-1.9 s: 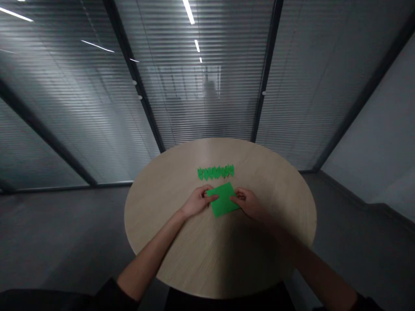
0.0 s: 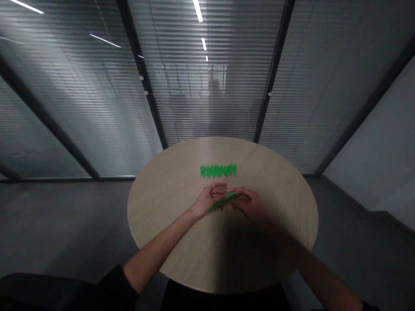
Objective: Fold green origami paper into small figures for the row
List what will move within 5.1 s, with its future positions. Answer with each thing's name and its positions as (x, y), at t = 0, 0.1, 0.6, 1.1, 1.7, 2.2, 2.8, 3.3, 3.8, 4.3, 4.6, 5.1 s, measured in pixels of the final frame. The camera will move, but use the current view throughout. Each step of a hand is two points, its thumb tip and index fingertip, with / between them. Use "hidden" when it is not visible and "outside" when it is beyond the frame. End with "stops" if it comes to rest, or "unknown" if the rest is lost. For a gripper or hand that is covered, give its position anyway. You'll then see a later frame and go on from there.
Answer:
green origami paper sheet: (224, 201) (225, 197) (230, 188) (227, 187) (228, 188) (225, 187) (229, 196) (231, 198) (231, 200) (230, 196) stops
left hand: (229, 196)/(227, 186) (224, 188)/(223, 184) (228, 204)/(224, 183) (227, 198)/(227, 194) (225, 193)/(224, 191) (223, 189)/(220, 190) (230, 197)/(224, 188) (231, 197)/(231, 190) (231, 197)/(231, 189) (228, 195)/(227, 186) stops
right hand: (231, 201)/(232, 198) (232, 199)/(234, 197) (241, 194)/(239, 193) (234, 197)/(235, 192) (235, 196)/(235, 193) (235, 193)/(237, 194) (234, 195)/(233, 193) (234, 194)/(233, 195) (233, 194)/(232, 195) (228, 189)/(228, 189) stops

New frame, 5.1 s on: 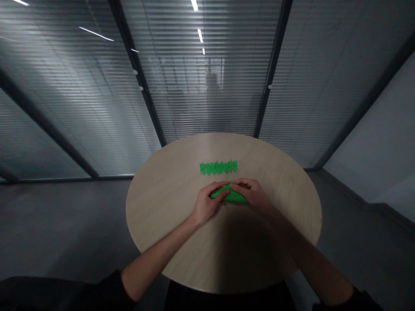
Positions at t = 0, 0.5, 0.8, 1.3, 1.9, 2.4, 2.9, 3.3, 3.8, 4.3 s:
left hand: (229, 191)/(229, 185) (229, 192)/(230, 185) (229, 192)/(230, 185) (230, 192)/(230, 186) (232, 198)/(229, 195) (234, 197)/(228, 189) (230, 191)/(225, 199) (225, 187)/(221, 198) (235, 193)/(233, 196) (231, 189)/(227, 202)
right hand: (230, 186)/(230, 189) (230, 186)/(231, 189) (230, 186)/(231, 189) (231, 185)/(230, 188) (230, 186)/(231, 190) (233, 184)/(234, 187) (235, 183)/(236, 187) (237, 180)/(239, 185) (235, 182)/(234, 186) (233, 184)/(233, 188)

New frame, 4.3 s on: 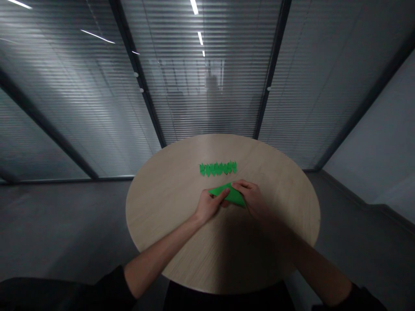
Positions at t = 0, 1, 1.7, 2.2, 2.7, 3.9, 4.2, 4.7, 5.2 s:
left hand: (230, 190)/(226, 202) (238, 199)/(232, 202) (241, 203)/(236, 204) (243, 207)/(236, 210) (244, 212)/(234, 216) (233, 194)/(229, 206) (229, 193)/(225, 193) (228, 190)/(221, 201) (225, 189)/(219, 206)

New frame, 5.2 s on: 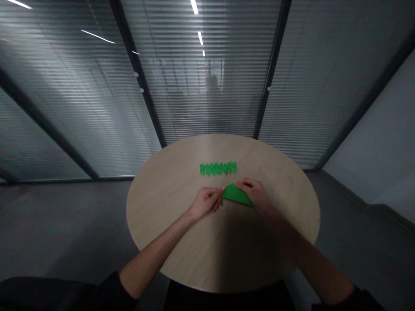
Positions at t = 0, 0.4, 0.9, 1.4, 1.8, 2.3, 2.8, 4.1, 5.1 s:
green origami paper sheet: (234, 194) (232, 196) (231, 198) (231, 198) (231, 197) (231, 198) (231, 198) (230, 198) (226, 192)
left hand: (225, 188)/(220, 206) (223, 185)/(217, 197) (228, 190)/(226, 197) (227, 189)/(226, 188) (227, 190)/(228, 187) (227, 190)/(228, 187) (227, 190)/(228, 187) (227, 190)/(228, 187) (224, 187)/(224, 184)
right hand: (235, 184)/(236, 188) (234, 185)/(235, 189) (230, 188)/(231, 192) (229, 187)/(229, 189) (230, 187)/(230, 189) (229, 187)/(229, 189) (229, 187)/(229, 189) (228, 188)/(228, 190) (223, 198)/(227, 203)

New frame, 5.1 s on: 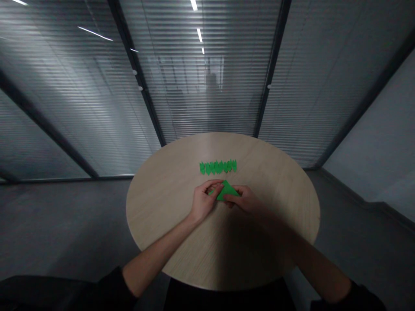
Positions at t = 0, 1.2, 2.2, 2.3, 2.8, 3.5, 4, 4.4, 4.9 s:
green origami paper sheet: (225, 191) (222, 190) (230, 197) stops
left hand: (223, 185)/(224, 182) (219, 183)/(219, 180) (232, 193)/(227, 186) (234, 197)/(227, 188) (231, 198)/(224, 205) (229, 198)/(218, 207) (227, 197)/(215, 206) (228, 195)/(223, 203) (229, 201)/(209, 204)
right hand: (223, 197)/(227, 202) (231, 197)/(230, 206) (229, 186)/(230, 193) (230, 186)/(231, 194) (230, 186)/(234, 194) stops

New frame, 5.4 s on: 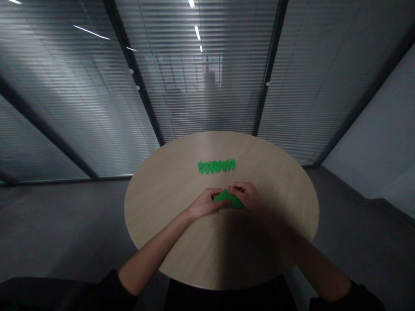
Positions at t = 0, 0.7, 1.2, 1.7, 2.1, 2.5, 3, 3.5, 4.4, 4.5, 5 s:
green origami paper sheet: (228, 200) (228, 200) (227, 200) (227, 201) (229, 201) (229, 200) (226, 193) (222, 189) (221, 189) (221, 189) (227, 194)
left hand: (231, 203)/(229, 202) (232, 205)/(226, 210) (232, 208)/(226, 211) (231, 205)/(228, 207) (229, 192)/(224, 198) (228, 191)/(227, 189) (224, 189)/(224, 186) (220, 184)/(218, 182) (219, 184)/(216, 181) (220, 185)/(218, 182) (226, 190)/(224, 186)
right hand: (227, 189)/(229, 196) (227, 188)/(230, 196) (227, 190)/(229, 197) (226, 191)/(229, 199) (227, 189)/(230, 197) (227, 187)/(227, 195) (223, 199)/(229, 205) (228, 197)/(232, 201) (232, 196)/(231, 206) (231, 195)/(229, 203) (224, 203)/(229, 206)

